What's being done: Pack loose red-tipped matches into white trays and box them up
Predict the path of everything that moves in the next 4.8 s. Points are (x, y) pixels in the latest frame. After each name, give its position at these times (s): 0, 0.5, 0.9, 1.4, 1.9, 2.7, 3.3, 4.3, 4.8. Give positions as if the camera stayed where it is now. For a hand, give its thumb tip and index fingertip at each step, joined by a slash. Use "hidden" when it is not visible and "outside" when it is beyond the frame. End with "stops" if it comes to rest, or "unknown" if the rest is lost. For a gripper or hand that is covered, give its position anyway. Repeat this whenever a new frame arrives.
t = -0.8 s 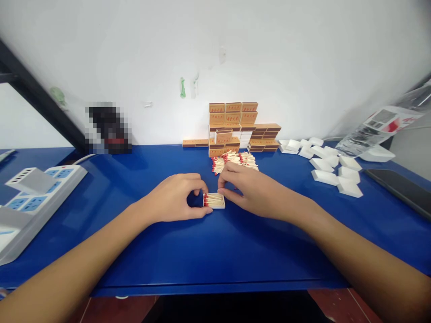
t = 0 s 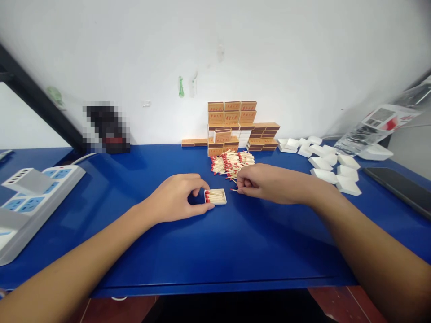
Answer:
white matchbox tray: (215, 196) (215, 199) (214, 197) (214, 195) (215, 197) (215, 198) (215, 200) (215, 200) (224, 193)
red-tipped match: (236, 189) (214, 193) hidden hidden hidden hidden hidden hidden hidden
red-tipped match: hidden hidden hidden (238, 185) (213, 191) (213, 194) hidden hidden hidden
left hand: (212, 205)/(209, 195) (211, 208)/(207, 197) (212, 206)/(207, 197) (211, 205)/(208, 195) (213, 205)/(209, 195) (214, 206)/(209, 197) (213, 208)/(208, 198) (212, 207)/(205, 198) (220, 200)/(217, 191)
right hand: (241, 190)/(245, 193) (222, 192)/(225, 197) (229, 180)/(235, 186) (243, 181)/(243, 184) (221, 188)/(224, 192) (223, 195)/(225, 197) (222, 197)/(224, 201) (216, 196)/(219, 194) (280, 128)/(283, 136)

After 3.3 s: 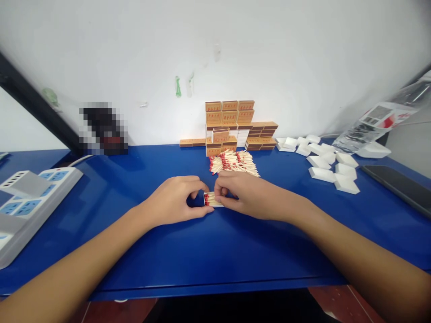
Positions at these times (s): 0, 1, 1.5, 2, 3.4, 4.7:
white matchbox tray: (213, 200) (213, 200) (222, 193) (235, 191) (235, 191) (244, 168)
orange matchbox sleeve: hidden hidden (266, 137) (263, 139) (230, 169) (218, 171)
left hand: (211, 208)/(206, 199) (210, 207)/(204, 199) (218, 200)/(215, 191) (235, 176)/(225, 165) (226, 180)/(226, 162) (217, 180)/(218, 164)
right hand: (220, 197)/(222, 201) (214, 197)/(217, 195) (277, 128)/(280, 135) (268, 140)/(271, 140) (242, 164)/(244, 171) (251, 175)/(244, 163)

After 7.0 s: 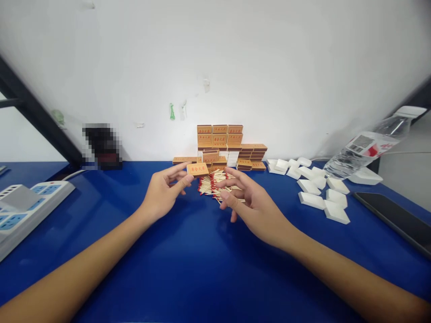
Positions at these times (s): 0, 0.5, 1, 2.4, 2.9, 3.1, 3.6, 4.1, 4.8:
orange matchbox sleeve: (197, 169) (179, 153) (189, 157) stops
orange matchbox sleeve: (244, 162) (244, 162) (244, 162) (242, 162) (255, 165) (252, 173) (248, 161) stops
left hand: (193, 176)/(190, 163) (183, 157)/(176, 152) (190, 160)/(187, 155) (193, 189)/(190, 190) (196, 192)/(193, 194) (197, 193)/(194, 195) stops
right hand: (219, 194)/(220, 169) (222, 203)/(215, 202) (222, 207)/(216, 210) (240, 163)/(250, 170) (256, 164)/(262, 171) (257, 170)/(263, 178) (251, 163)/(254, 168) (249, 164)/(258, 165) (285, 165)/(287, 166)

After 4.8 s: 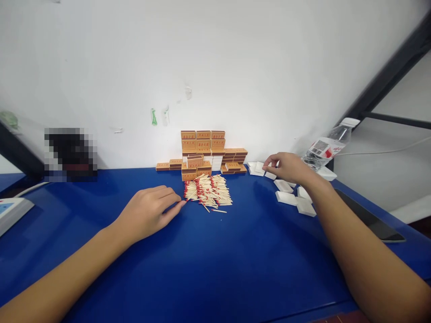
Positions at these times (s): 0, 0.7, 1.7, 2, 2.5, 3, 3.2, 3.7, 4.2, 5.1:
white matchbox tray: (271, 168) (200, 216) (191, 221) (193, 218) (197, 221) (200, 219) stops
small bunch of red-tipped matches: hidden hidden hidden (224, 202) (227, 204) (224, 192) (202, 219) (201, 226) stops
left hand: (183, 203)/(180, 205) (203, 233)/(194, 218) (189, 227)/(182, 222) (190, 224)/(188, 217) (195, 227)/(194, 216) (199, 228)/(198, 213) (200, 230)/(198, 218) stops
right hand: (264, 168)/(266, 169) (210, 220)/(212, 222) (224, 205)/(231, 205) (227, 208)/(234, 208) (234, 209)/(238, 208) (231, 198)/(233, 199) (212, 221)/(215, 222) (208, 224)/(212, 225) (210, 216)/(215, 222) (227, 213)/(234, 215)

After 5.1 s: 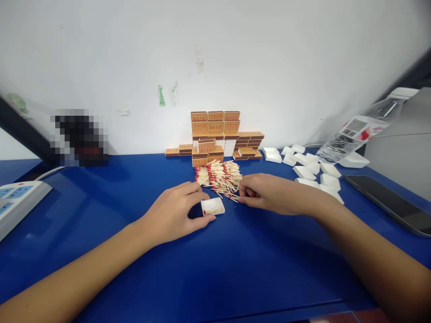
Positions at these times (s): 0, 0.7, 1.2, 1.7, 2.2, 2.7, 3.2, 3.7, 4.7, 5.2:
small bunch of red-tipped matches: (234, 196) (218, 209) (217, 214) hidden hidden hidden hidden hidden hidden hidden
left hand: (213, 215)/(211, 203) (217, 221)/(215, 208) (216, 220)/(214, 205) (215, 222)/(215, 202) (215, 220)/(216, 189) (215, 221)/(219, 186) (215, 220)/(217, 185) (216, 217)/(217, 192) (217, 221)/(214, 206) (217, 223)/(218, 207)
right hand: (240, 199)/(248, 202) (232, 211)/(234, 213) (223, 207)/(225, 207) (215, 218)/(214, 218) (214, 209)/(220, 211) (225, 211)/(228, 208) (226, 209)/(229, 214) (225, 203)/(226, 207) (222, 211)/(224, 215) (222, 208)/(226, 213)

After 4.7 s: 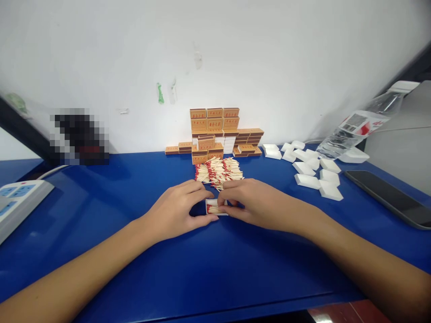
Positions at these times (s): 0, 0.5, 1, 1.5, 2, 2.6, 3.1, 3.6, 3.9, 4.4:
small bunch of red-tipped matches: hidden hidden hidden hidden hidden hidden (226, 185) (234, 182) (216, 202) (216, 202)
right hand: (221, 207)/(224, 211) (222, 204)/(225, 208) (236, 182)/(245, 188) (236, 192)/(243, 196) (227, 186)/(238, 195) (225, 186)/(230, 182) (228, 186)/(231, 185) (237, 180)/(242, 184) (229, 200)/(229, 202) (227, 199)/(237, 202)

